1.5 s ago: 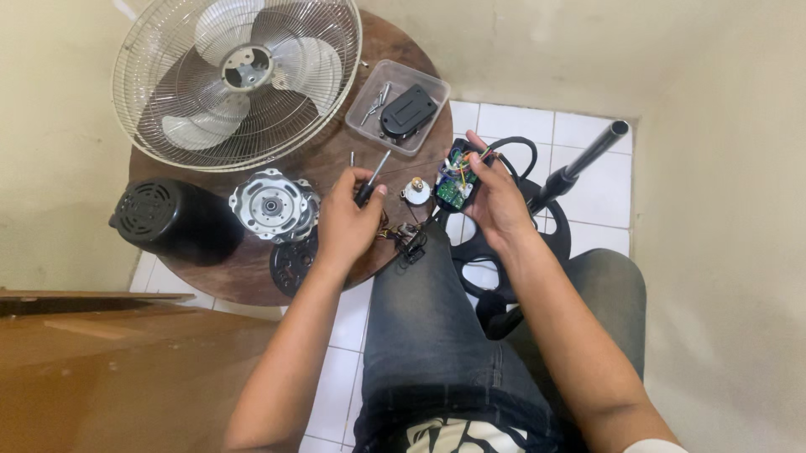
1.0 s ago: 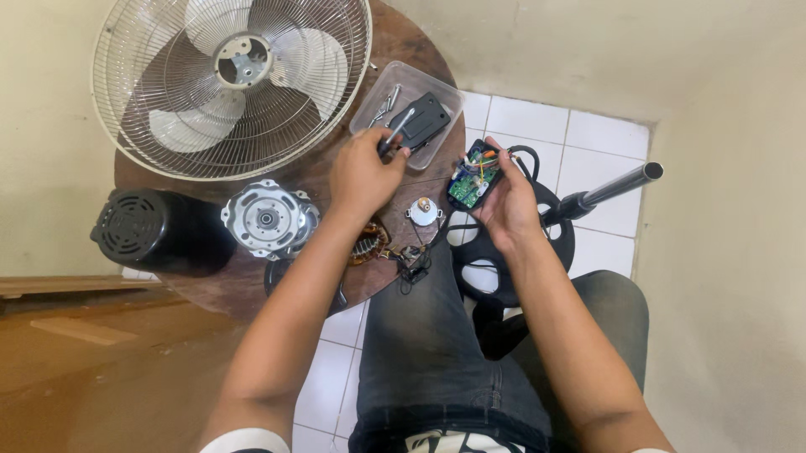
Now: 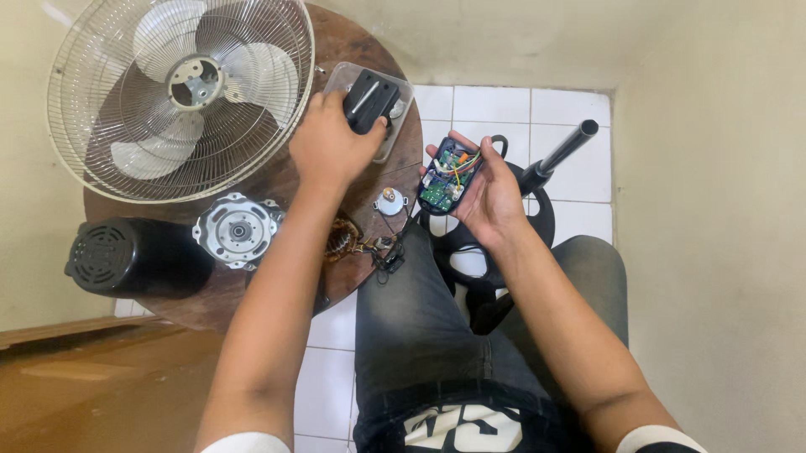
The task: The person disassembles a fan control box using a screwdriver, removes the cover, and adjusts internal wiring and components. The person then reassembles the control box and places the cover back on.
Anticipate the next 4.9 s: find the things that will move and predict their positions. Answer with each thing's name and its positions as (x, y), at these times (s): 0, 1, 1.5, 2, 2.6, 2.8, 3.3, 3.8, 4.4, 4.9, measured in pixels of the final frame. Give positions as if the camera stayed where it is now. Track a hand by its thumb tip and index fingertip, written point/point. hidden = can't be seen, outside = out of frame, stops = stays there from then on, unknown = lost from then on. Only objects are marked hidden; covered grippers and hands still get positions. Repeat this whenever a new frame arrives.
black-handled screwdriver: hidden (468, 220) (465, 234) (469, 243) (459, 236) (450, 229) (455, 227) (472, 249) (444, 243) (455, 247)
black control box cover: (370, 102) (511, 250) (500, 248) (503, 254) (494, 248) (486, 246) (491, 246) (509, 262) (514, 249) (499, 254)
control box with green circuit board: (448, 175) (499, 204) (499, 217) (503, 213) (498, 212) (490, 215) (494, 211) (498, 232) (498, 219) (490, 223)
left hand: (381, 123)/(344, 98) (490, 237)/(448, 184) (492, 245)/(443, 192) (496, 251)/(451, 206) (484, 244)/(441, 200) (474, 235)/(434, 191) (478, 237)/(436, 198) (500, 262)/(456, 218) (444, 255)/(456, 203) (485, 272)/(446, 206)
right hand: (491, 136)/(448, 133) (562, 170)/(483, 148) (563, 178)/(478, 152) (541, 180)/(482, 157) (552, 181)/(476, 157) (556, 180)/(474, 159) (539, 178)/(470, 159) (499, 208)/(479, 165) (515, 188)/(480, 166) (506, 196)/(482, 158)

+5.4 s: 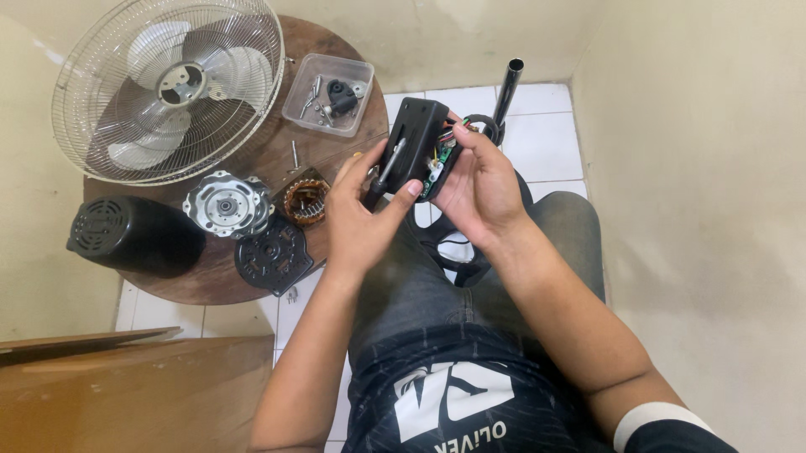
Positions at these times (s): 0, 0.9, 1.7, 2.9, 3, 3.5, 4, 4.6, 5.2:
black-handled screwdriver: (384, 172) (340, 160) (347, 162) (351, 161) (352, 162) (354, 163) (359, 168) (358, 174) (348, 178)
black control box cover: (411, 146) (376, 132) (387, 136) (390, 135) (392, 135) (396, 138) (399, 148) (396, 151) (389, 165)
control box with green circuit board: (440, 162) (416, 180) (420, 183) (419, 183) (419, 184) (425, 184) stops
left hand: (418, 187)/(386, 144) (377, 172)/(366, 137) (395, 179)/(361, 133) (401, 182)/(363, 134) (402, 183)/(364, 133) (405, 189)/(363, 137) (406, 197)/(370, 146) (402, 198)/(368, 145) (384, 209)/(369, 158)
right hand: (461, 125)/(427, 110) (439, 138)/(410, 121) (444, 138)/(413, 123) (448, 135)/(410, 127) (450, 131)/(411, 127) (422, 155)/(411, 126) (419, 163)/(410, 139) (432, 138)/(415, 135) (435, 147)/(412, 124)

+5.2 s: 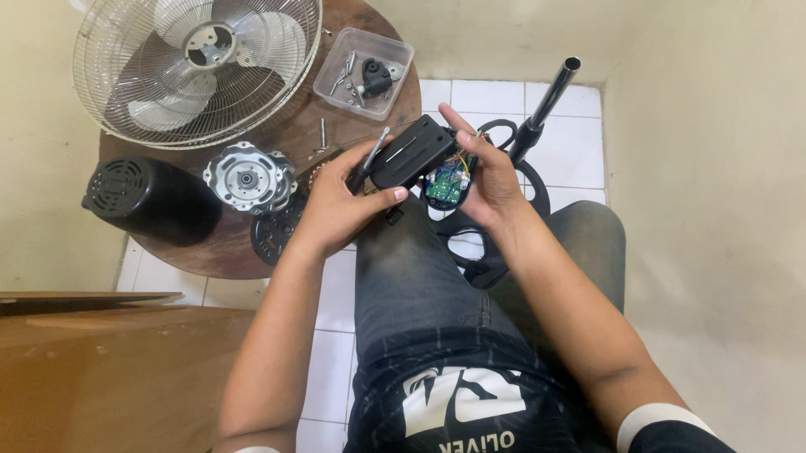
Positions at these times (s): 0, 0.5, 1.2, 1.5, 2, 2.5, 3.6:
black-handled screwdriver: (368, 162) (360, 155) (351, 148) (353, 144) (354, 125) hidden hidden
black control box cover: (412, 152) (403, 148) (397, 148) (399, 150) (395, 131) (378, 112) (377, 108)
control box with green circuit board: (448, 175) (435, 177) (435, 175) (434, 173) (426, 164) (419, 154) (415, 152)
left hand: (403, 198)/(391, 142) (391, 184)/(391, 145) (378, 178)/(381, 145) (374, 174)/(381, 151) (363, 141)/(374, 140) (346, 92)/(360, 127) (353, 114)/(351, 125)
right hand: (463, 137)/(438, 111) (440, 159)/(417, 109) (431, 152)/(409, 113) (424, 152)/(411, 124) (419, 135)/(408, 119) (407, 115)/(404, 111) (403, 107)/(400, 122)

